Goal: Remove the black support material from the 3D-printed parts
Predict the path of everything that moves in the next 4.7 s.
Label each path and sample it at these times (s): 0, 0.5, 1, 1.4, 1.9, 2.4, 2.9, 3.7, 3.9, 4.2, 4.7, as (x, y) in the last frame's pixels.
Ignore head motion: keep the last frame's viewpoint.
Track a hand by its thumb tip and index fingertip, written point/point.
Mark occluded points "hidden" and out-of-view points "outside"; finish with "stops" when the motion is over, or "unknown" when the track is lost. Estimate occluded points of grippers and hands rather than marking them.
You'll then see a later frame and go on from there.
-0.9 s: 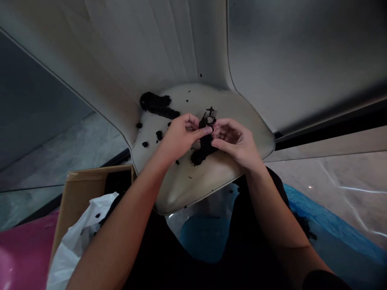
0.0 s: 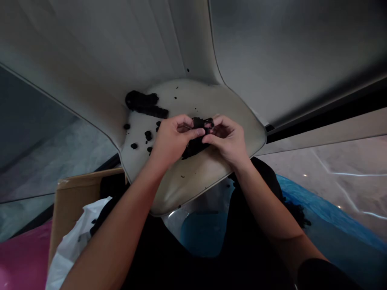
black perforated support sheet: (199, 135) (204, 124) (242, 150) (248, 137) (207, 134) (211, 136) (209, 138) (211, 137) (210, 140) (214, 140) (211, 133)
left hand: (206, 129)/(194, 133) (211, 120)/(199, 128) (229, 145)/(222, 146) (233, 139)/(233, 144) (217, 114)/(200, 122) (218, 119)/(210, 118) (203, 122)/(205, 125) (220, 125)/(205, 135) (217, 123)/(205, 136) (224, 125)/(220, 136) (215, 125)/(215, 125)
right hand: (199, 138)/(209, 131) (226, 117)/(222, 119) unknown

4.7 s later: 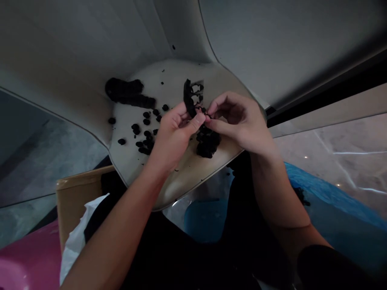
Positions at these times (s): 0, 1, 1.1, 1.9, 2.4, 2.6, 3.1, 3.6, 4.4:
black perforated support sheet: (201, 121) (194, 118) (196, 118) (227, 152) (197, 119) (193, 117) (198, 123) (195, 120) (194, 122)
small black round part: hidden (201, 117) (211, 109) (207, 107) hidden hidden hidden hidden hidden
left hand: (205, 111)/(205, 111) (190, 94)/(189, 112) (195, 101)/(195, 110) (233, 158)/(235, 153) (209, 124)/(204, 112) (210, 123)/(196, 107) (207, 117)/(199, 114) (206, 112)/(191, 116) (202, 116)/(191, 111)
right hand: (199, 125)/(210, 116) (205, 119)/(204, 124) (211, 111)/(214, 113) (204, 103)/(209, 102) unknown

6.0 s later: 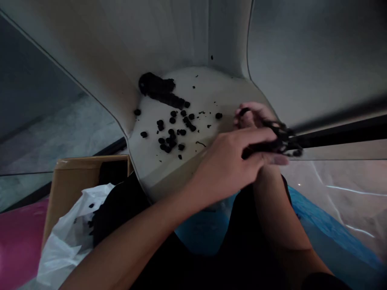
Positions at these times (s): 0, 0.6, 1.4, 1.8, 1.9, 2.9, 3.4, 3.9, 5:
black perforated support sheet: (275, 141) (247, 138) (238, 132) (235, 131) (231, 132) (269, 121) (282, 149) (261, 121) (245, 116)
left hand: (275, 149)/(276, 160) (253, 134)/(249, 133) (246, 119)/(244, 128) (241, 118)/(231, 126) (235, 118)/(229, 126) (268, 120)/(260, 127) (277, 150)/(301, 151) (260, 114)/(259, 122) (237, 118)/(234, 123)
right hand: (243, 111)/(241, 106) (224, 113)/(219, 115) (237, 129)/(250, 117) (245, 124)/(241, 114) (239, 124)/(237, 118) (285, 113)/(276, 114) (228, 126)/(227, 121) (257, 124)/(238, 128) (242, 129)/(242, 115)

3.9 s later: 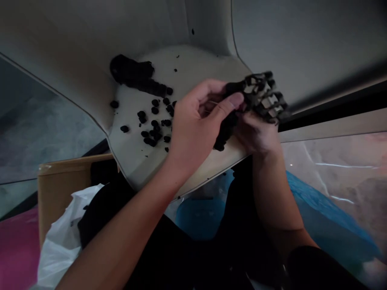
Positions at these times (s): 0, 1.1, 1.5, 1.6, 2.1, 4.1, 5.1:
black perforated support sheet: (248, 101) (232, 98) (239, 99) (240, 98) (238, 100) (250, 109) (230, 107)
left hand: (246, 93)/(245, 102) (223, 101)/(220, 107) (239, 106)/(226, 111) (243, 109)/(229, 108) (232, 107)/(226, 112) (267, 92)/(250, 97) (246, 101)/(223, 117)
right hand: (245, 106)/(227, 113) (228, 113)/(229, 98) (238, 114)/(233, 102) (238, 114)/(235, 100) (232, 120)/(233, 102) (234, 98)/(228, 116) (241, 106)/(235, 100)

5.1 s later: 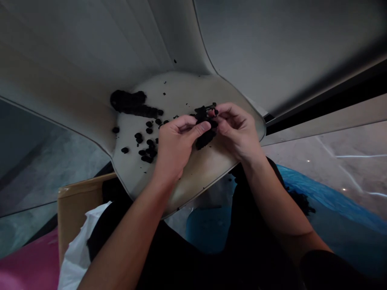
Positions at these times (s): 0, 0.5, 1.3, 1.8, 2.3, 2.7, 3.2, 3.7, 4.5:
black perforated support sheet: (206, 124) (202, 125) (188, 119) (229, 147) (218, 129) (207, 124) (201, 120) (179, 108) (216, 122)
left hand: (218, 119)/(203, 132) (202, 121)/(197, 127) (193, 102)/(187, 113) (237, 127)/(243, 136) (222, 135)/(218, 120) (211, 123)/(196, 117) (192, 126)/(187, 124) (174, 102)/(161, 120) (211, 130)/(220, 115)
right hand: (213, 124)/(211, 117) (202, 127)/(207, 123) (246, 92)/(255, 97) unknown

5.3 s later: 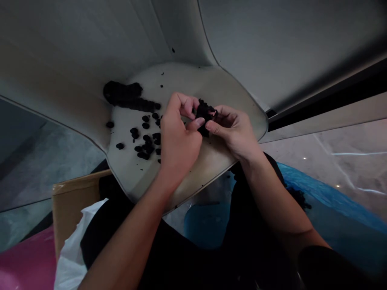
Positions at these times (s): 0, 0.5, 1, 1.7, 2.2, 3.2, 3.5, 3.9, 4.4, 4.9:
black perforated support sheet: (204, 115) (189, 96) (207, 116) (207, 110) (211, 109) (204, 109) (195, 107) (203, 105) (199, 108) (201, 114)
small black round part: hidden hidden hidden hidden hidden (225, 108) (260, 91) (224, 124) (184, 160) (184, 160)
left hand: (203, 121)/(193, 118) (201, 101)/(169, 107) (208, 108)/(195, 100) (209, 107)/(204, 110) (223, 116)/(211, 112) (207, 112)/(201, 120) (200, 99)/(193, 111) (209, 96)/(206, 101) (211, 108)/(198, 98) (210, 113)/(186, 110)
right hand: (202, 128)/(208, 120) (236, 101)/(242, 106) (182, 151)/(185, 142) (213, 111)/(213, 115) (221, 113)/(216, 111) (219, 106)/(224, 115) (254, 85)/(257, 95) (191, 143)/(203, 145) (201, 115)/(197, 120) (207, 116)/(207, 115)

